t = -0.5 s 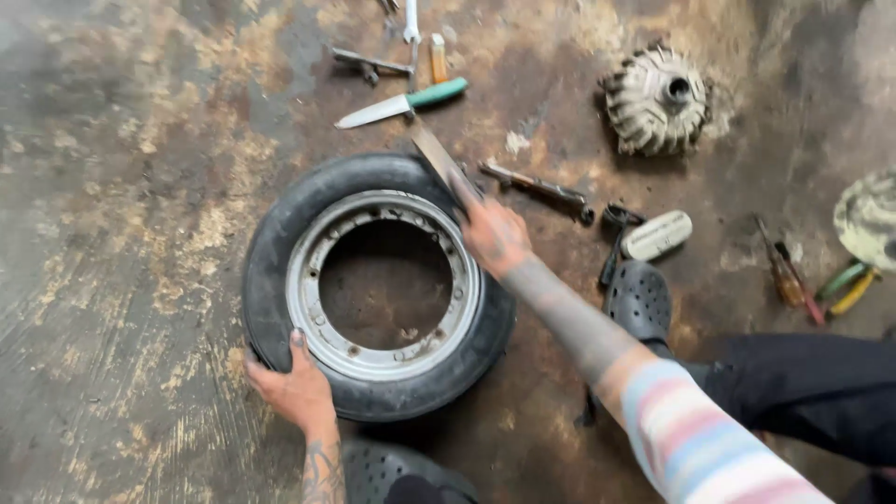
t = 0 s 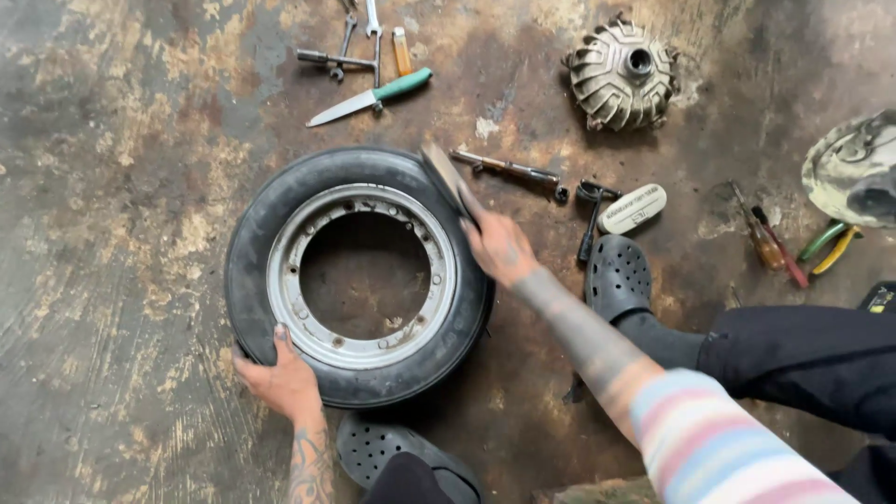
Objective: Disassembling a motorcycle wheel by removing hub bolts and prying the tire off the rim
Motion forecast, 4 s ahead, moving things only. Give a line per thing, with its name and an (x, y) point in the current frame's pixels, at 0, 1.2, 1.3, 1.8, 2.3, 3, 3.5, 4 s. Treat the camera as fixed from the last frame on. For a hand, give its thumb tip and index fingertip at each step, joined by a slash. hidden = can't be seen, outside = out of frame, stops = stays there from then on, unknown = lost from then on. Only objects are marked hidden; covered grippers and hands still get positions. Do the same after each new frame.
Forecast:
black tire on silver rim: (360, 277) (349, 277) (354, 284) (356, 285) (340, 288) (377, 305) (166, 209) (329, 318)
flat metal pry bar: (454, 186) (487, 405) (481, 380) (424, 412) (351, 417) (483, 375) stops
left hand: (281, 331)/(237, 349) (270, 347)/(224, 361) (270, 351)/(222, 367) (256, 358)/(220, 370) (252, 367)/(214, 376) (243, 344)/(248, 357) outside (199, 425)/(207, 399)
right hand: (471, 235)/(468, 192) (500, 427)/(495, 392) (501, 416)/(489, 378) (499, 424)/(480, 393) (464, 373)/(437, 350) (457, 231)/(475, 226) (410, 73)/(371, 53) (433, 218)/(420, 218)

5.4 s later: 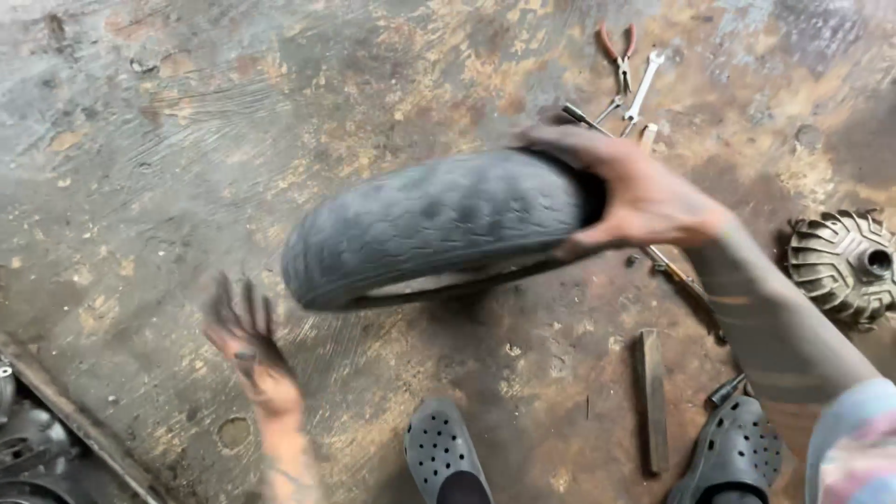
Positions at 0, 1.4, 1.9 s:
black tire on silver rim: (445, 228) (511, 202) (457, 171)
flat metal pry bar: (652, 402) (513, 332) (467, 293)
left hand: (268, 353)/(239, 291) (478, 237)/(429, 130) (407, 165)/(382, 84)
right hand: (570, 256)/(532, 118) (517, 372)/(523, 345) (471, 341)/(478, 304)

